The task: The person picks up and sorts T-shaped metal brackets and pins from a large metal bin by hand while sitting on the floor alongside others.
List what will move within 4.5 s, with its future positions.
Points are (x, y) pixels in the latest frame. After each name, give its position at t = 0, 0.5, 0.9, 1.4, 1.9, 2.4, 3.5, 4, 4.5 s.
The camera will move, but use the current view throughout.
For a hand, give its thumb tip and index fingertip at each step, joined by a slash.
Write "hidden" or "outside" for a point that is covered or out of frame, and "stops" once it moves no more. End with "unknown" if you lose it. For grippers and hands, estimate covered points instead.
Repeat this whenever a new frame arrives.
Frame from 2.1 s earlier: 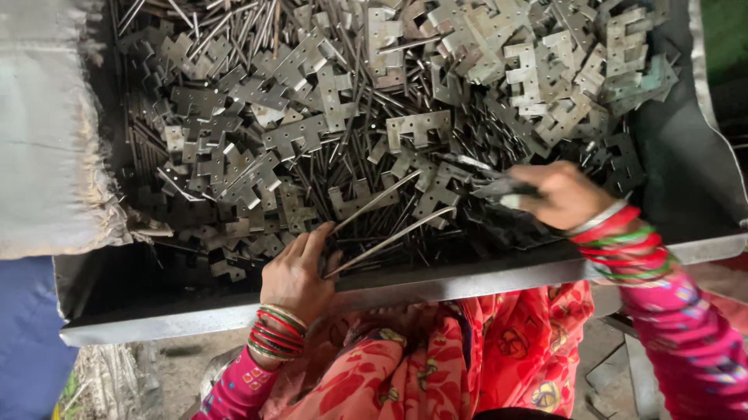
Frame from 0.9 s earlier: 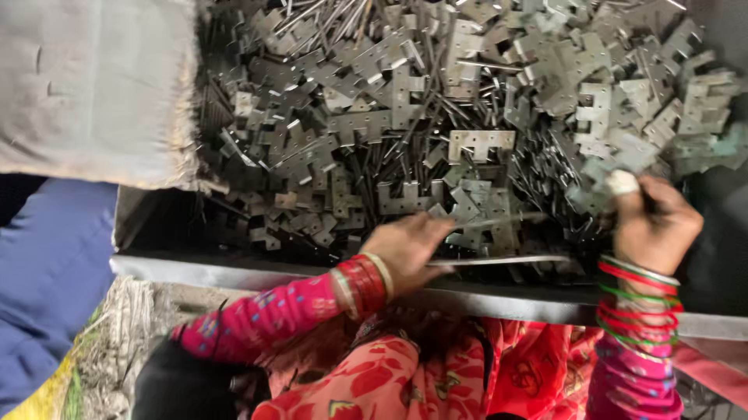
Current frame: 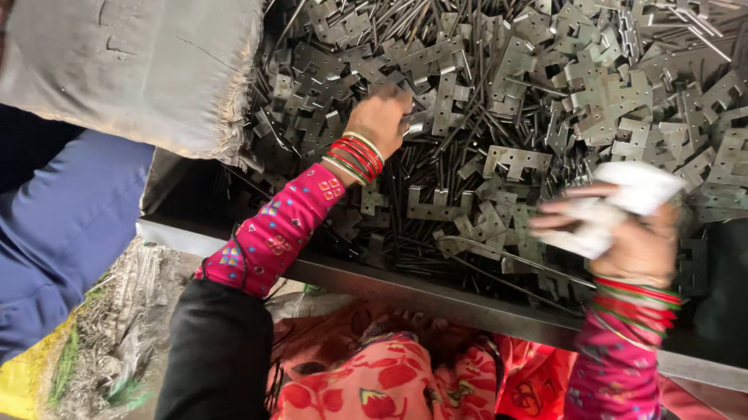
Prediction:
notched metal bracket: (403, 103) (399, 86) (434, 101) (421, 96) hidden hidden hidden hidden hidden
notched metal bracket: hidden (435, 151) (576, 179) (413, 117) hidden hidden hidden hidden hidden
notched metal bracket: hidden hidden hidden (488, 213) (480, 227) (645, 156) hidden hidden hidden
notched metal bracket: hidden hidden hidden hidden hidden (357, 113) (402, 104) (408, 105) (449, 141)
notched metal bracket: hidden hidden hidden hidden hidden hidden (456, 169) (534, 196) (475, 165)
left hand: (401, 125)/(404, 110) (394, 92)/(385, 83) (428, 102)/(424, 95) (392, 141)/(396, 94) (177, 46)/(149, 30) (373, 144)/(370, 133) (371, 117)/(393, 89) (390, 110)/(397, 89) (431, 174)/(434, 153)
right hand: (594, 208)/(599, 192) (459, 158)/(440, 144) (587, 153)/(573, 151) (491, 220)/(497, 192) (483, 234)/(483, 218) (649, 213)/(687, 191) (449, 192)/(467, 184) (544, 165)/(530, 166) (470, 182)/(481, 150)

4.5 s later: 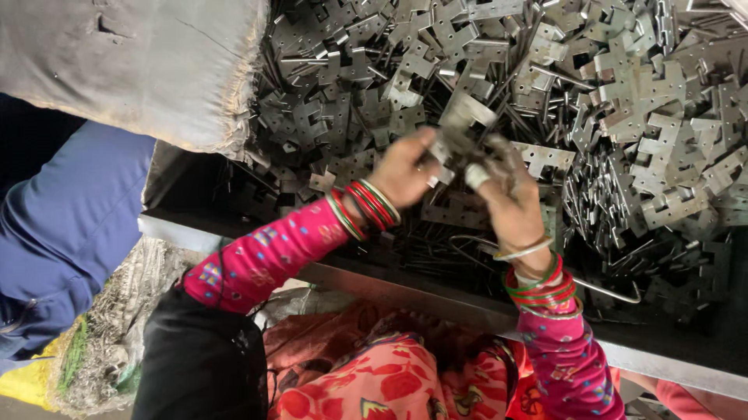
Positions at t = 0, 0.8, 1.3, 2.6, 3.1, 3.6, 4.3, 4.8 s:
notched metal bracket: (459, 128) (266, 63) (111, 11) (111, 11) hidden hidden hidden hidden
notched metal bracket: (485, 154) (273, 80) (91, 17) (91, 17) hidden hidden hidden hidden
notched metal bracket: (543, 159) (510, 157) (505, 150) hidden hidden hidden hidden hidden
notched metal bracket: hidden hidden hidden (462, 80) (436, 60) hidden hidden hidden
notched metal bracket: hidden hidden hidden (531, 157) (424, 79) hidden hidden hidden
notched metal bracket: hidden hidden hidden hidden hidden (395, 101) (404, 93) (416, 52)
notched metal bracket: hidden hidden hidden hidden hidden (525, 145) (541, 131) (594, 111)
left hand: (438, 163)/(442, 141) (178, 40)/(180, 12) (347, 56)/(342, 35) (456, 85)/(457, 75) (396, 94)/(414, 45) unknown
right hand: (481, 172)/(493, 138) (467, 169)/(485, 148) (556, 156)/(561, 135) (544, 133)/(520, 124) (528, 142)/(541, 119) (528, 149)/(546, 144) (524, 126)/(521, 122) (552, 106)/(565, 106)

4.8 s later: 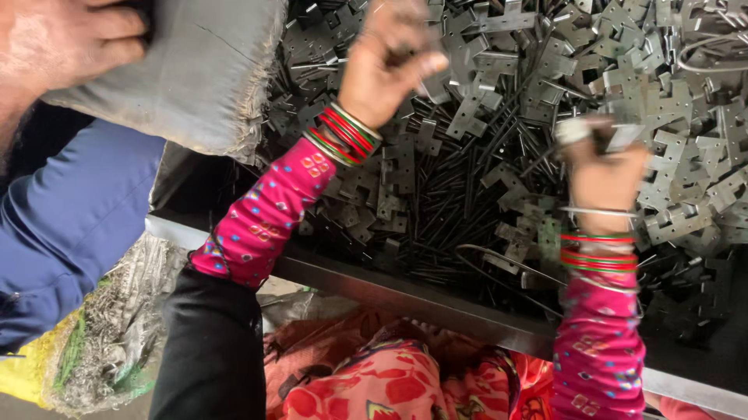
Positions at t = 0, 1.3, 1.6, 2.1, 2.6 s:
notched metal bracket: (435, 72) hidden (131, 42) hidden hidden
notched metal bracket: hidden (492, 181) (515, 173) (635, 172) hidden
notched metal bracket: (471, 108) (471, 108) (471, 108) (479, 98) (457, 115)
left hand: (436, 65)/(429, 48) (154, 24)/(156, 15) (372, 75)/(367, 52) (456, 134)/(476, 111) (467, 78)/(458, 67)
right hand: (566, 128)/(578, 129) (477, 181)/(494, 173) (496, 185)/(503, 157) (639, 157)/(622, 143) (483, 160)/(493, 148)

